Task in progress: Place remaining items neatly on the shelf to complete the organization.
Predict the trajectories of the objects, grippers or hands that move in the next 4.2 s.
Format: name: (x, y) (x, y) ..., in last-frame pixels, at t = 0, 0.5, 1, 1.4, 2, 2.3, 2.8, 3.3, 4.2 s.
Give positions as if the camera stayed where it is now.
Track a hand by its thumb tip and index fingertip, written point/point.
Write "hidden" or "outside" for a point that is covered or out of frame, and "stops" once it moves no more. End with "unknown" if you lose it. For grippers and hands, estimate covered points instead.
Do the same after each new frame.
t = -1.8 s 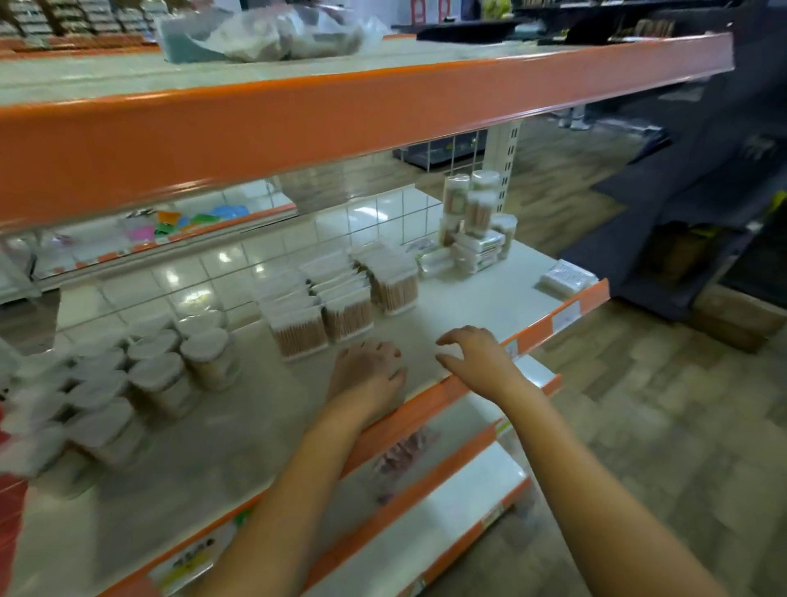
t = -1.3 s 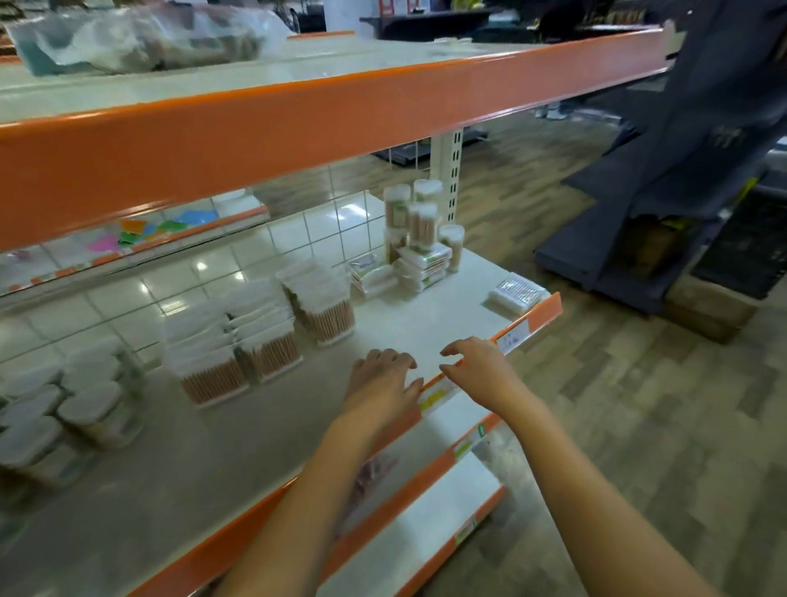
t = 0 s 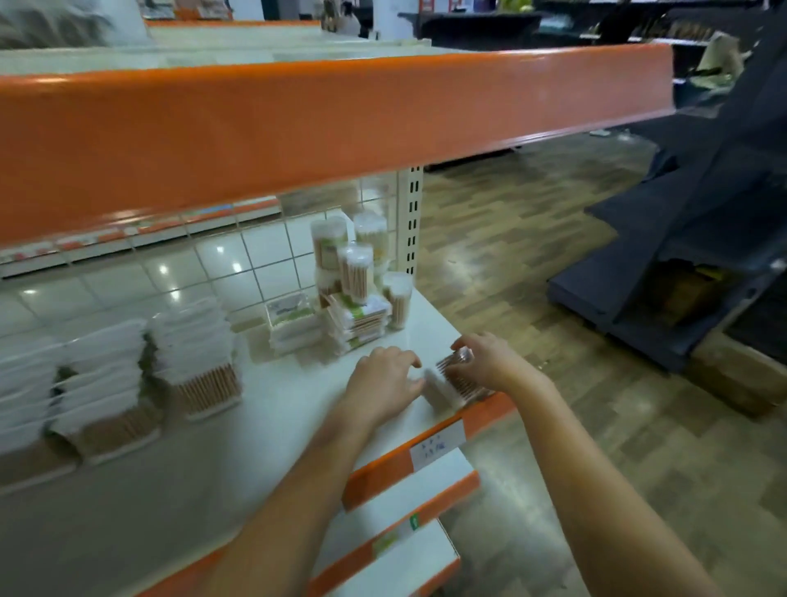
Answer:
flat cotton swab pack with green label: (456, 375) (449, 375) (377, 379) (323, 412) (259, 403) (259, 397) (261, 388) (272, 376) (300, 357)
left hand: (425, 372)/(418, 356) (422, 384)/(415, 366) (354, 399)/(357, 377) (301, 419)/(301, 406) (244, 417)/(243, 400) (243, 410)/(243, 393) (245, 403)/(241, 387) (286, 377)/(266, 375) (288, 365)/(296, 360)
right hand: (447, 363)/(451, 344) (442, 355)/(439, 336) (360, 353)/(349, 331) (296, 390)/(283, 369) (279, 376)/(270, 358) (287, 372)/(280, 359) (297, 371)/(294, 354) (285, 396)/(285, 360) (311, 388)/(296, 353)

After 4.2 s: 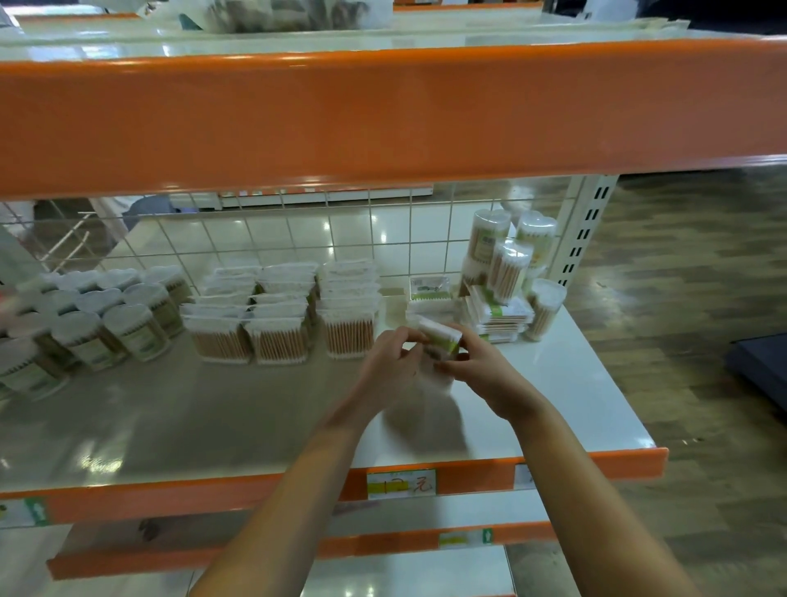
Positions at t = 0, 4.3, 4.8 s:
flat cotton swab pack with green label: (434, 337) (450, 395) (450, 395)
flat cotton swab pack with green label: (432, 293) (414, 282) (410, 283)
left hand: (420, 341)/(428, 338) (398, 256)/(403, 251) (422, 315)/(416, 309)
right hand: (435, 369)/(430, 332) (432, 290)/(440, 295) (419, 321)/(428, 332)

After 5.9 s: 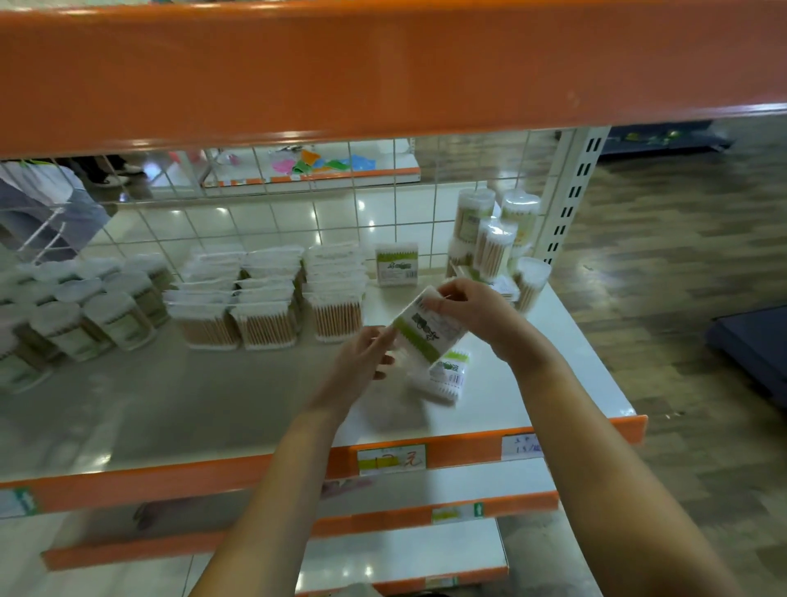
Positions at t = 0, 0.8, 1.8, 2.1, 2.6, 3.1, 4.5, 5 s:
flat cotton swab pack with green label: (441, 378) (441, 378) (441, 378) (441, 378) (441, 378) (439, 371) (419, 303) (410, 300)
flat cotton swab pack with green label: (429, 326) (404, 283) (399, 258) (398, 261) (398, 261) (398, 261) (398, 261) hidden
left hand: (396, 327)/(399, 338) (407, 272)/(403, 259) (409, 303)/(410, 283) (408, 340)/(404, 326) (411, 358)/(409, 345) (417, 361)/(407, 367) (408, 295)/(408, 282) (403, 276)/(402, 274)
right hand: (423, 295)/(428, 301) (421, 306)/(422, 291) (419, 286)/(426, 279) (422, 282)/(423, 276) (426, 316)/(428, 298) (455, 348)/(464, 346) (438, 338)/(441, 320) (432, 330)/(439, 308)

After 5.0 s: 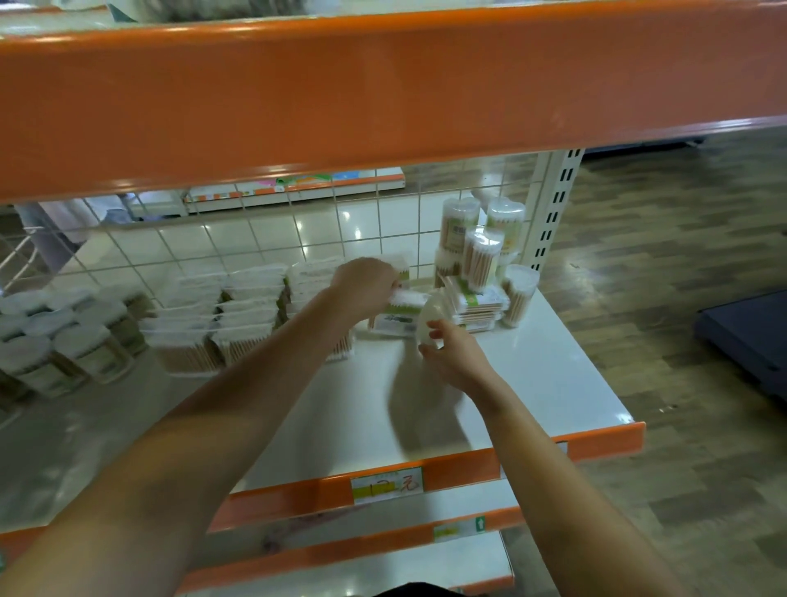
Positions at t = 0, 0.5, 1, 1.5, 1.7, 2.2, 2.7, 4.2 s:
flat cotton swab pack with green label: (398, 314) (392, 294) (393, 294) (387, 291) stops
clear heart-shaped cotton swab tub: (481, 257) (481, 257) (481, 257) (481, 257) (482, 253) (473, 249) (355, 334) (8, 464)
left hand: (389, 291)/(388, 288) (373, 275)/(373, 271) (375, 276)/(378, 256) (486, 277)/(464, 247) (508, 272)/(469, 243) (500, 266)/(455, 247) (400, 332)/(354, 341) (37, 473)/outside
right hand: (422, 344)/(428, 320) (399, 333)/(412, 312) (397, 328)/(410, 307) (502, 303)/(495, 295) (508, 318)/(502, 314) (517, 315)/(506, 311) (414, 344)/(402, 343) (59, 436)/(73, 425)

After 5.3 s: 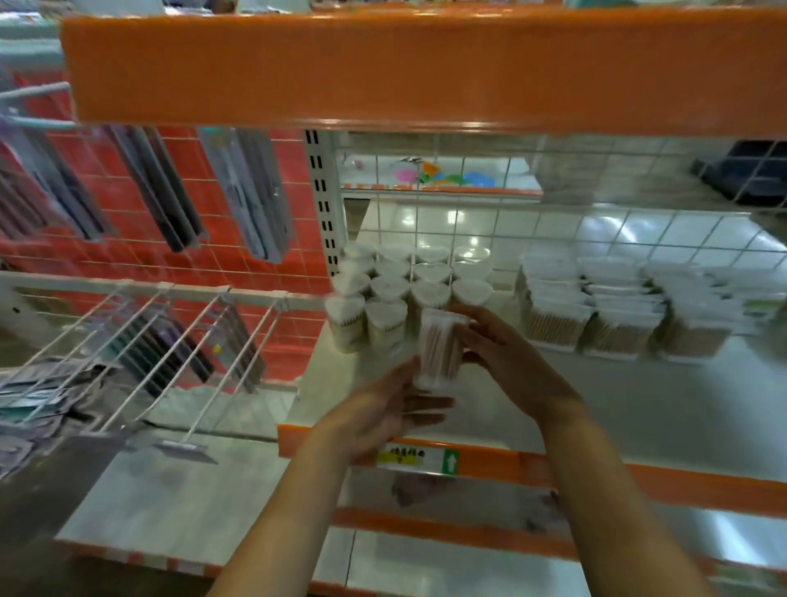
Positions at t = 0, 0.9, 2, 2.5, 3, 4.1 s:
clear heart-shaped cotton swab tub: (439, 348) (427, 356) (426, 328) stops
left hand: (420, 358)/(443, 365) (446, 381)/(414, 349) (412, 383)/(405, 355) (425, 387)/(421, 364) (540, 399)/(537, 371) outside
right hand: (455, 326)/(439, 309) (409, 352)/(435, 318) (414, 327)/(446, 304) (431, 344)/(463, 320) (551, 391)/(556, 378) outside

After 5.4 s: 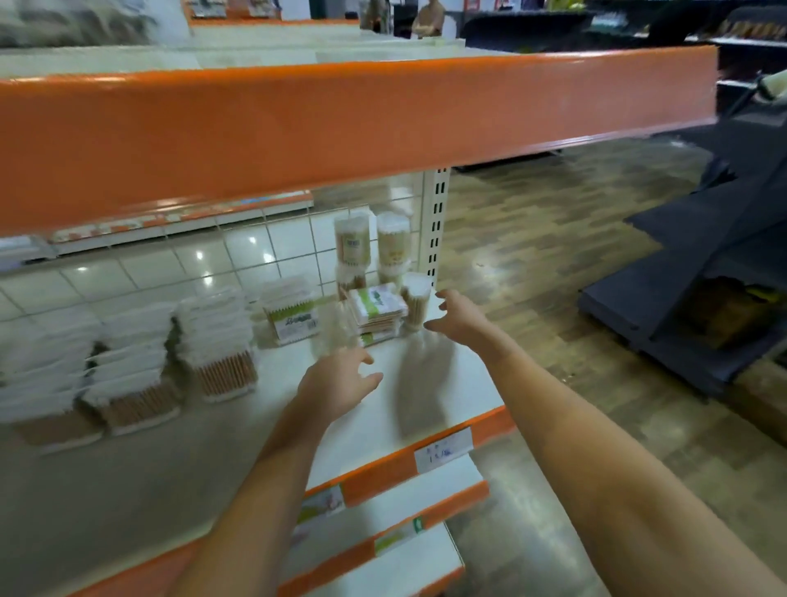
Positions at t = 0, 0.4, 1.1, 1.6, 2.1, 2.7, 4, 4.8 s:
clear heart-shaped cotton swab tub: (416, 299) (415, 299) (430, 339) (367, 410) (282, 452) (255, 453) (171, 508) outside
left hand: (379, 369)/(370, 355) (365, 387)/(356, 374) (405, 397)/(386, 365) (392, 437)/(371, 420) (312, 476)/(302, 448) (283, 482)/(264, 458) (190, 489)/(146, 454) outside
right hand: (425, 323)/(441, 291) (409, 319)/(415, 294) (410, 349)/(428, 326) (339, 423)/(359, 370) (271, 426)/(277, 366) (249, 404)/(248, 383) (222, 526)/(216, 473) (71, 528)/(74, 498)

